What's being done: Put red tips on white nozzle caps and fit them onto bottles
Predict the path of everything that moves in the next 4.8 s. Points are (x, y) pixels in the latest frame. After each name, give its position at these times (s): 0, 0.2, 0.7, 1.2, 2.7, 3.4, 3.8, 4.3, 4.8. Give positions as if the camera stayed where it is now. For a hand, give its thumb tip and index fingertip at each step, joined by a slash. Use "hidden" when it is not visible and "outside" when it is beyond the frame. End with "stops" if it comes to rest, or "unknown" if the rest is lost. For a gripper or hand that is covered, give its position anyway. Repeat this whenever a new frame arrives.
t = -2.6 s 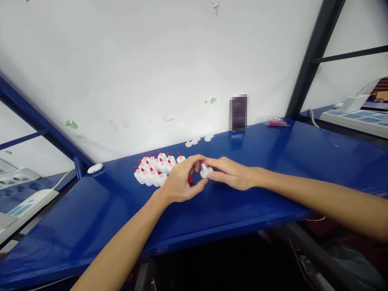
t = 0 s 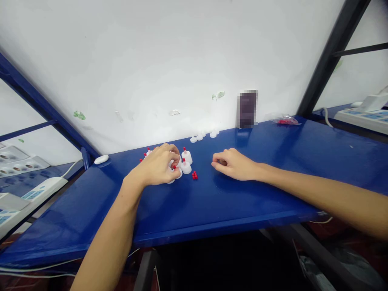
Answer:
white nozzle cap: (213, 135) (213, 135) (213, 135) (211, 136) (212, 168) (207, 160) (206, 162) (209, 165) (206, 160)
small red tip: hidden hidden hidden hidden (198, 157) (204, 150) (203, 153) (205, 160) (202, 154)
left hand: (177, 170)/(174, 172) (179, 170)/(174, 169) (178, 150)/(176, 157) (200, 174)/(197, 174) (200, 158)/(201, 158) (202, 169)/(207, 149) (202, 165)/(207, 153) (206, 169)/(209, 159) (202, 164)/(208, 152)
right hand: (213, 166)/(217, 171) (213, 167)/(218, 172) (216, 157)/(217, 157) (214, 141)/(214, 136) (209, 173)/(214, 170) (206, 160)/(212, 166) (205, 169)/(210, 169) (208, 169)/(206, 160) (205, 163)/(201, 154)

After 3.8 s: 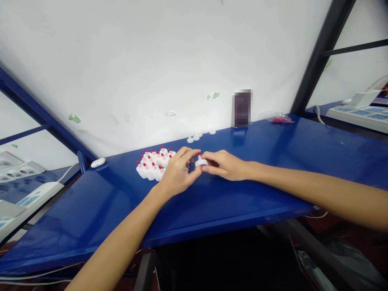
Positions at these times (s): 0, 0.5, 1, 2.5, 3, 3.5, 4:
white nozzle cap: (190, 140) (190, 140) (190, 140) (190, 140) (190, 140) (203, 159) (206, 158)
left hand: (199, 165)/(203, 153) (203, 168)/(206, 159) (199, 164)/(204, 152) (185, 158)/(183, 155) (183, 154)/(185, 151) (197, 175)/(192, 173) (200, 178)/(202, 176)
right hand: (201, 169)/(207, 169) (205, 169)/(202, 160) (201, 163)/(198, 154) (209, 159)/(204, 156) (192, 146)/(191, 143) (205, 161)/(207, 154) (206, 161)/(208, 160)

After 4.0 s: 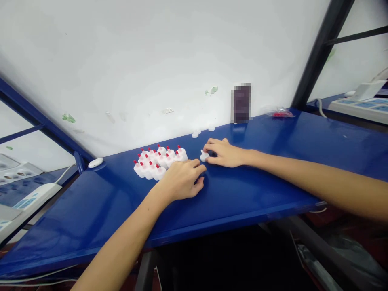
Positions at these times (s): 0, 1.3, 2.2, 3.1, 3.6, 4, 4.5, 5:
white nozzle cap: (204, 156) (208, 166) (201, 161) (208, 180) (214, 182) (213, 180) (176, 159) (169, 174)
small red tip: hidden (202, 158) hidden (208, 170) (213, 171) (213, 169) (173, 154) (166, 168)
left hand: (199, 177)/(201, 174) (203, 161)/(209, 157) (200, 164)/(209, 148) (208, 182)/(203, 177) (214, 185)/(207, 181) (213, 180)/(206, 178) (160, 145)/(161, 134) (157, 141)/(158, 133)
right hand: (205, 159)/(206, 157) (212, 161)/(216, 167) (202, 165)/(206, 158) (211, 184)/(219, 175) (218, 187)/(220, 179) (215, 187)/(221, 176) (180, 158)/(185, 160) (169, 173)/(176, 172)

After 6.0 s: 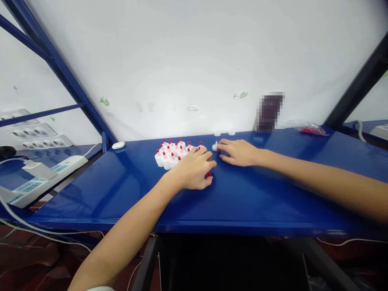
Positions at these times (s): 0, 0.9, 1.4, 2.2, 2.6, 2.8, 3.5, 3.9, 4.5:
white nozzle cap: (216, 147) (232, 169) (234, 169) (227, 172) (230, 174) (233, 174) (234, 177) (235, 185) hidden
small red tip: hidden (229, 158) (230, 159) hidden hidden hidden hidden (230, 178) hidden
left hand: (211, 175)/(210, 170) (226, 162)/(227, 162) (230, 166)/(234, 160) (226, 173)/(223, 170) (228, 175)/(224, 174) (232, 182)/(224, 178) (236, 185)/(225, 182) (234, 186)/(224, 185) (185, 136)/(175, 149)
right hand: (222, 156)/(218, 152) (229, 175)/(229, 170) (231, 173)/(236, 176) (228, 167)/(236, 180) (228, 168)/(241, 183) (225, 180)/(245, 186) (229, 185)/(244, 190) (222, 200)/(233, 195) (228, 138)/(228, 130)

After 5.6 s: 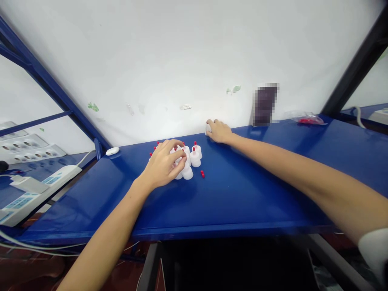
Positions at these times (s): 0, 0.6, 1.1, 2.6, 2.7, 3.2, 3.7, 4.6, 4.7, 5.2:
white nozzle cap: (209, 129) (207, 137) (217, 161) (243, 153) (243, 152) (252, 150) (253, 159) (246, 167) (249, 168) (244, 166)
small red tip: hidden hidden hidden hidden hidden (220, 152) (223, 155) (227, 157) (229, 158) (230, 155)
left hand: (185, 159)/(186, 160) (184, 161)/(187, 161) (204, 148)/(205, 155) (223, 179)/(221, 180) (223, 179)/(222, 178) (219, 156)/(221, 154) (224, 162)/(227, 153) (222, 172)/(233, 157) (224, 173)/(235, 157) (225, 169)/(235, 151)
right hand: (207, 131)/(208, 125) (210, 143)/(206, 138) (225, 167)/(221, 162) (229, 158)/(225, 154) (230, 158)/(225, 154) (234, 158)/(228, 155) (231, 164)/(231, 164) (228, 171)/(228, 161) (231, 170)/(232, 162) (228, 168)/(226, 153)

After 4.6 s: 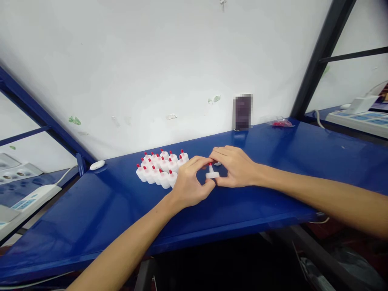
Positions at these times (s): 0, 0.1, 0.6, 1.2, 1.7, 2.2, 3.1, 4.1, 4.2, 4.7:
white nozzle cap: (212, 174) (214, 174) (213, 170) (215, 172) (213, 174) (214, 174) (211, 176) (215, 186) (215, 185) (215, 193)
left hand: (207, 178)/(216, 163) (209, 178)/(218, 163) (210, 175)/(218, 157) (211, 175)/(219, 164) (212, 176)/(218, 165) (217, 178)/(218, 170) (211, 180)/(210, 176) (215, 188)/(214, 182) (215, 188)/(214, 181) (212, 195)/(211, 188)
right hand: (213, 176)/(213, 167) (215, 175)/(216, 167) (213, 173)/(210, 159) (215, 175)/(217, 166) (215, 179)/(216, 169) (211, 182)/(216, 171) (214, 183)/(219, 183) (217, 190)/(218, 178) (217, 189)/(218, 178) (220, 193)/(220, 185)

